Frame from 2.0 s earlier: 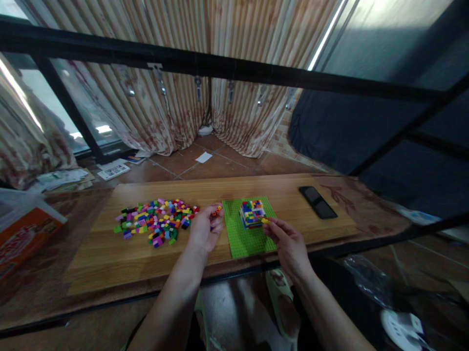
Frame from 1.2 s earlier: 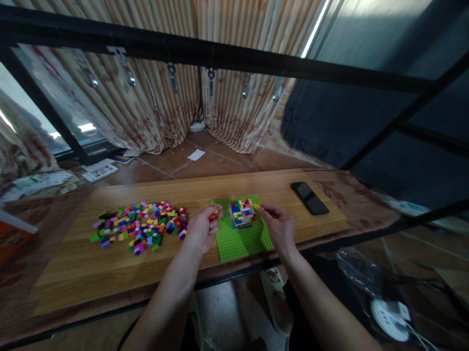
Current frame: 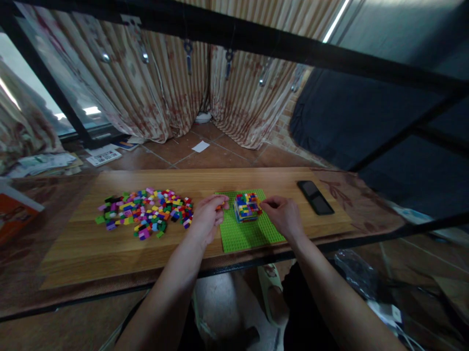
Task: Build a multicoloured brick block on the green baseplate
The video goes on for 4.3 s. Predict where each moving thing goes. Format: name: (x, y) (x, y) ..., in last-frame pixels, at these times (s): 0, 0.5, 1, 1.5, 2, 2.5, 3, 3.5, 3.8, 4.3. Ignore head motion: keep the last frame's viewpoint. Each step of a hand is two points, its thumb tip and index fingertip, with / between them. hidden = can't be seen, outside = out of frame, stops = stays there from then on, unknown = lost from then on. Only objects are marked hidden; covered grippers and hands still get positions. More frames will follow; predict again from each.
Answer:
small yellow-orange brick: hidden hidden hidden hidden hidden hidden hidden (278, 223) (272, 218) (261, 211)
handful of small orange and purple bricks: (220, 207) (219, 207) (220, 207) (220, 208) (230, 209) (252, 212) (269, 230) (271, 234) hidden hidden
left hand: (228, 200)/(229, 200) (227, 199)/(228, 199) (227, 199)/(228, 200) (229, 200)/(230, 200) (237, 196)/(240, 201) (263, 192)/(257, 207) (279, 217)/(277, 225) (281, 224)/(279, 229) (276, 217)/(274, 229) (230, 190)/(234, 195)
right hand: (262, 203)/(261, 207) (257, 204)/(261, 205) (256, 205)/(260, 206) (253, 205)/(260, 207) (261, 196)/(262, 202) (258, 204)/(253, 202) (277, 219)/(271, 218) (278, 227)/(275, 220) (274, 224)/(270, 222) (263, 212)/(262, 214)

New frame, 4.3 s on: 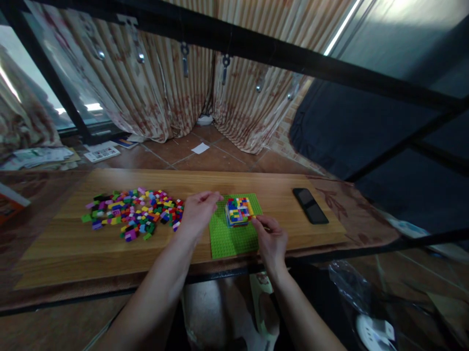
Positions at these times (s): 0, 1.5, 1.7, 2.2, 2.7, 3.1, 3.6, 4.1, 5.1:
handful of small orange and purple bricks: hidden hidden hidden (224, 215) (235, 213) (229, 210) (212, 211) hidden hidden
left hand: (221, 195)/(225, 200) (249, 212)/(247, 216) (249, 211)/(247, 216) (221, 191)/(233, 198) (216, 188)/(244, 192) (210, 185)/(237, 188) (218, 192)/(224, 193) (229, 197)/(229, 202) (235, 203)/(234, 199)
right hand: (254, 218)/(254, 220) (253, 217)/(251, 220) (253, 220)/(252, 220) (266, 227)/(263, 226) (251, 215)/(245, 209) (235, 204)/(231, 205) (259, 186)/(260, 186) (248, 200)/(244, 201) (250, 206)/(239, 195)

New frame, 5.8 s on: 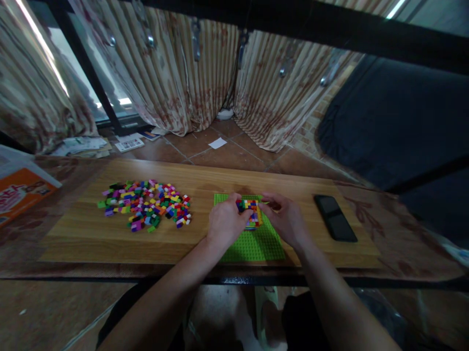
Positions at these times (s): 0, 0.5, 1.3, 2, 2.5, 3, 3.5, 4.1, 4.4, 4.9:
left hand: (250, 210)/(241, 201) (245, 209)/(241, 201) (249, 213)/(251, 214) (250, 214)/(251, 215) (250, 215)/(252, 213) (252, 215)/(253, 215) (251, 213)/(252, 216) (259, 200)/(251, 209) (260, 201)/(251, 211) (255, 202)/(252, 209)
right hand: (260, 204)/(259, 196) (255, 207)/(253, 201) (255, 208)/(252, 197) (254, 208)/(253, 198) (259, 209)/(250, 198) (252, 211)/(253, 200) (257, 204)/(256, 199) (254, 208)/(250, 203) (256, 209)/(250, 203) (260, 205)/(257, 204)

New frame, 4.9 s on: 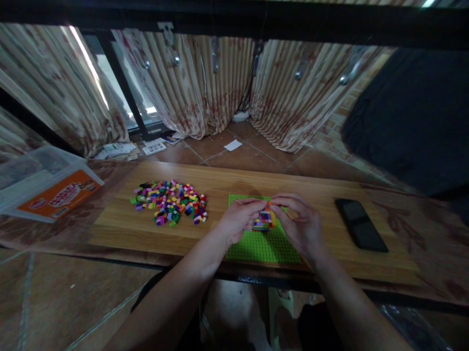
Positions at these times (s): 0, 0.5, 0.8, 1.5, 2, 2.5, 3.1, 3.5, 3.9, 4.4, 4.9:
small orange brick: hidden hidden hidden hidden hidden hidden (247, 206) (257, 202) (268, 197) (269, 205) (264, 208)
left hand: (269, 203)/(265, 209) (253, 203)/(253, 199) (263, 209)/(256, 199) (265, 210)/(256, 200) (265, 209)/(256, 201) (256, 193)/(257, 199) (234, 183)/(254, 187) (241, 185)/(262, 190) (243, 185)/(257, 190) (258, 206)/(260, 213) (263, 215)/(270, 221)
right hand: (274, 206)/(270, 205) (272, 211)/(268, 211) (272, 211)/(267, 211) (268, 209)/(268, 206) (267, 208)/(269, 207) (269, 204)/(271, 204) (261, 208)/(255, 206) (250, 209)/(246, 207) (270, 200)/(264, 196) (273, 208)/(265, 207) (270, 211)/(259, 204)

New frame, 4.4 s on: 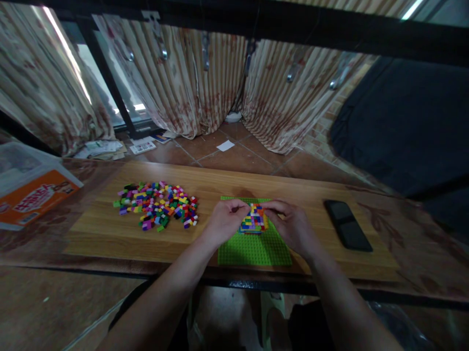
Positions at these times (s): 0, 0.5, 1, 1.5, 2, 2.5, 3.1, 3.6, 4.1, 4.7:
small purple brick: hidden hidden hidden hidden hidden hidden hidden hidden (232, 207) (243, 211)
left hand: (250, 209)/(252, 216) (255, 219)/(263, 224) (258, 222)/(262, 228) (259, 223)/(263, 227) (260, 222)/(262, 224) (259, 221)/(260, 222) (252, 220)/(255, 220) (229, 210)/(238, 205) (236, 210)/(235, 204) (242, 214)/(245, 214)
right hand: (265, 211)/(257, 209) (262, 214)/(252, 207) (261, 214)/(251, 207) (261, 213)/(251, 206) (265, 208)/(262, 199) (261, 210)/(260, 203) (260, 211)/(258, 206) (271, 201)/(266, 201) (269, 201)/(264, 199) (267, 203)/(261, 200)

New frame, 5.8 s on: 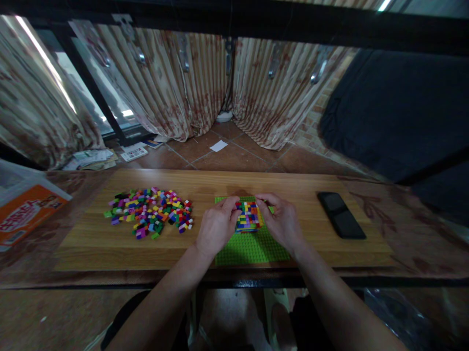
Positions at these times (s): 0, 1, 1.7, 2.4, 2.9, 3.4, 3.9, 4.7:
left hand: (237, 211)/(241, 201) (240, 209)/(238, 203) (244, 208)/(243, 206) (243, 207)/(242, 206) (176, 224)/(177, 224) (178, 233)/(184, 234) (164, 215)/(167, 215) (159, 205)/(162, 200)

